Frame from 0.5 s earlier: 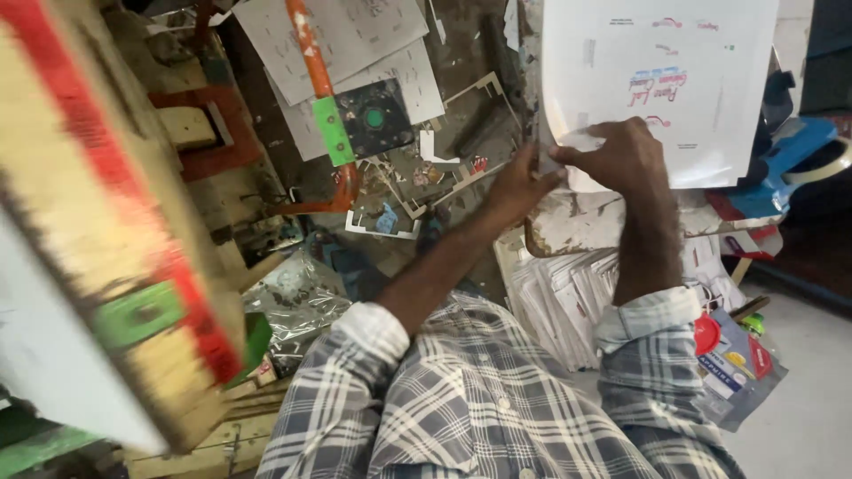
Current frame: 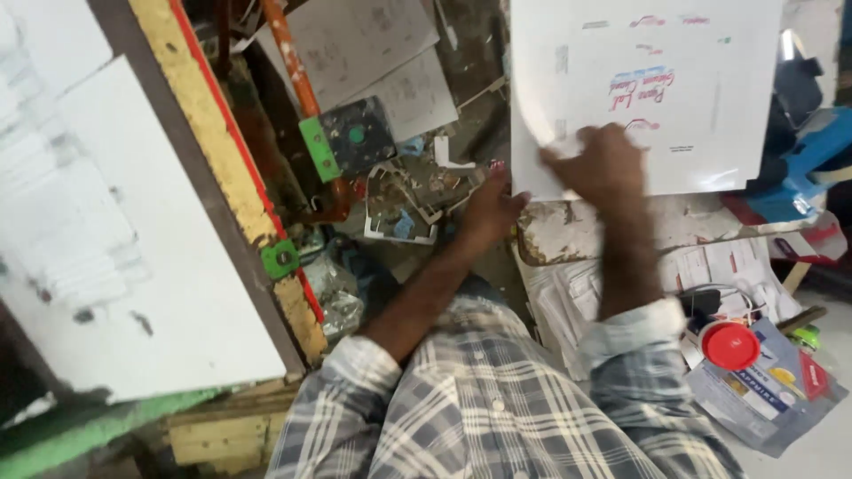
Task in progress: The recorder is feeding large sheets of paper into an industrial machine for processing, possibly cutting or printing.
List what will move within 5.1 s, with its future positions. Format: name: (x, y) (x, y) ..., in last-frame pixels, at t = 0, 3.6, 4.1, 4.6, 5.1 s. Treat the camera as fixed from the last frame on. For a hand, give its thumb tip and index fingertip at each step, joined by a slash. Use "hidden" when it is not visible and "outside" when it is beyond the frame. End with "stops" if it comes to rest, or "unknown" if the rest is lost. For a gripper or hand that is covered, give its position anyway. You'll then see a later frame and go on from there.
white printed paper sheet: hidden (140, 86) (90, 106) outside hidden
left hand: (523, 197)/(524, 182) (103, 251)/(104, 254) (86, 272)/(85, 268) (48, 328)/(50, 328) (510, 174)/(507, 166)

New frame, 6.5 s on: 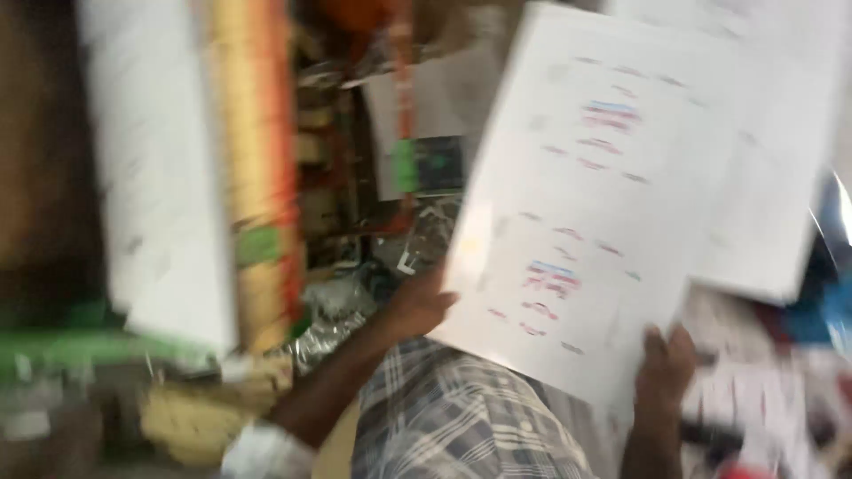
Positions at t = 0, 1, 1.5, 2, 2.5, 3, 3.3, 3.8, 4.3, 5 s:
white printed paper sheet: (583, 200) (198, 78) (156, 108) hidden hidden hidden hidden hidden hidden hidden
white printed paper sheet: (772, 146) (772, 146) (772, 146) (735, 133) (703, 122) (698, 156) (698, 153) (599, 189) (289, 40) (221, 96)
left hand: (455, 299)/(454, 260) (174, 186)/(156, 179) (134, 219)/(109, 220) (170, 344)/(168, 333) (393, 318)/(405, 293) (439, 300)/(444, 280) (592, 246)/(586, 236) (421, 256)/(420, 211) (159, 195)/(127, 169) (132, 237)/(127, 228)
right hand: (647, 338)/(653, 340) (279, 113)/(284, 84) (251, 161)/(259, 121) unknown

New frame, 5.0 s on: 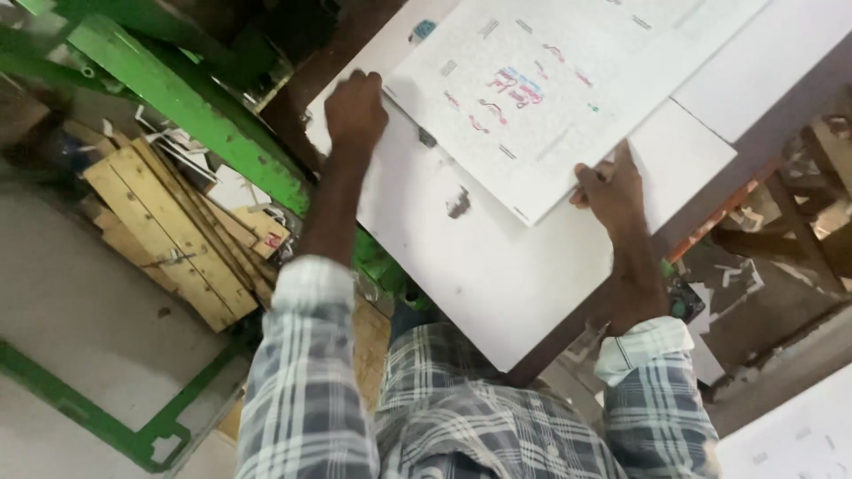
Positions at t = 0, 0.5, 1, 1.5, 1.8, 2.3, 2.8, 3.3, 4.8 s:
white printed paper sheet: (566, 60) hidden hidden hidden hidden outside hidden hidden hidden
white printed paper sheet: (799, 442) (799, 442) (844, 448) (846, 448) (844, 443) (844, 451) (830, 355) (588, 18) hidden
white printed paper sheet: hidden hidden hidden hidden hidden (762, 445) (762, 445) (762, 445) (657, 260)
left hand: (383, 102)/(387, 89) (645, 414)/(656, 403) (576, 392)/(593, 375) (588, 392)/(598, 375) (714, 450)/(709, 442) (692, 424)/(691, 412) (661, 303)/(679, 266) (423, 67)/(432, 48) (518, 287)/(527, 275)
right hand: (581, 166)/(604, 140) (721, 331)/(756, 322) (707, 409)/(741, 435) (714, 422)/(725, 437) (728, 435)/(738, 440) outside (740, 475)/(750, 460) (605, 148)/(637, 114) (643, 405)/(667, 394)

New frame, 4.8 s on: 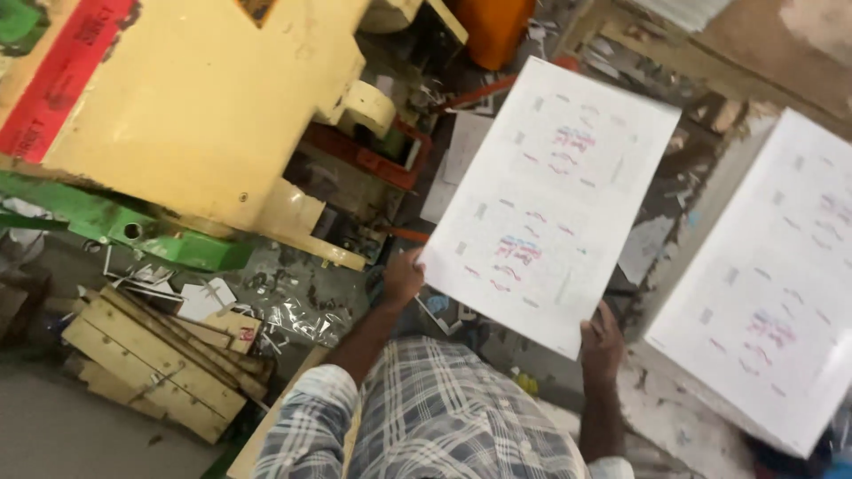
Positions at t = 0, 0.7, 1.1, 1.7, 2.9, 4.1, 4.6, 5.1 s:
white printed paper sheet: (549, 200) (478, 36) (366, 41) (309, 50) (309, 50) (309, 50) hidden hidden
white printed paper sheet: (785, 273) (785, 273) (785, 273) (785, 273) (773, 293) (597, 143) (397, 41) (399, 30)
left hand: (425, 266)/(429, 252) (300, 120)/(299, 93) (276, 127)/(276, 117) (276, 138)/(271, 126) (653, 342)/(643, 352) (422, 199)/(424, 178) (275, 118)/(271, 107) (276, 111)/(267, 102)
right hand: (585, 327)/(601, 306) (546, 201)/(545, 174) (434, 144)/(447, 125) (413, 165)/(422, 148) (663, 312)/(688, 327) (637, 264)/(650, 235) (449, 122)/(471, 98) (438, 112)/(471, 94)

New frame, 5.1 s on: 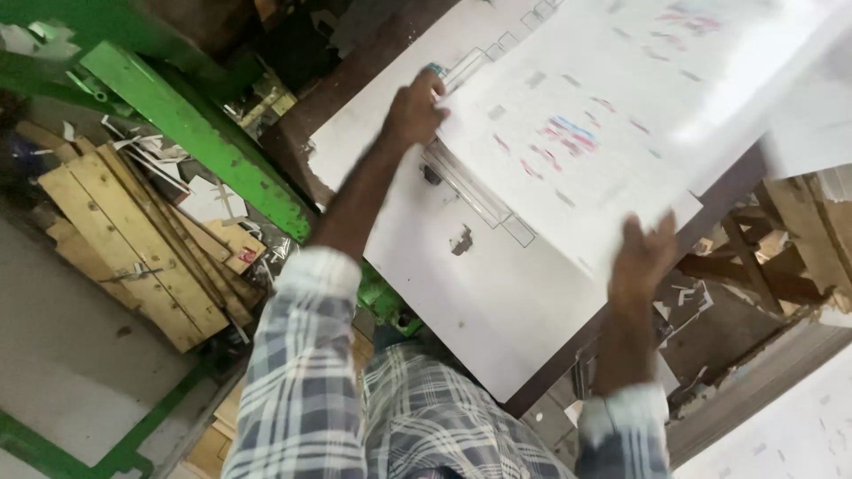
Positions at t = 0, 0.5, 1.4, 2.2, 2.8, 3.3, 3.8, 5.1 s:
white printed paper sheet: (626, 93) (556, 91) hidden hidden hidden hidden hidden hidden
white printed paper sheet: (792, 426) (792, 426) outside outside (828, 336) (573, 82) (608, 121) hidden
white printed paper sheet: hidden hidden hidden hidden (755, 450) (755, 450) (755, 450) (765, 478)
left hand: (445, 109)/(439, 93) (379, 116)/(374, 101) (542, 413)/(549, 395) (646, 442)/(639, 422) (578, 280)/(587, 229) (402, 104)/(414, 93) (507, 221)/(510, 213) outside/(673, 464)
right hand: (629, 217)/(666, 209) (551, 204)/(564, 185) (670, 437)/(702, 465) outside (755, 445)/(745, 422) (570, 190)/(613, 167) (574, 216)/(605, 195) (685, 447)/(696, 454)

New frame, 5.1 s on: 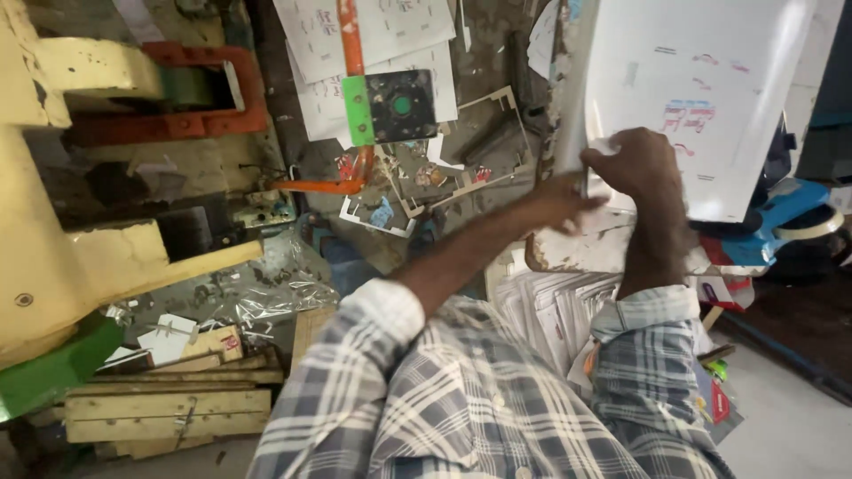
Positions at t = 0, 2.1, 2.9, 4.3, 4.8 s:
white printed paper sheet: (692, 93) (29, 86) hidden hidden hidden
white printed paper sheet: hidden (485, 195) (761, 123) (628, 146) (640, 259)
left hand: (606, 198)/(596, 179) outside (505, 213)/(495, 208) (458, 247)/(436, 217) (367, 222)/(355, 195)

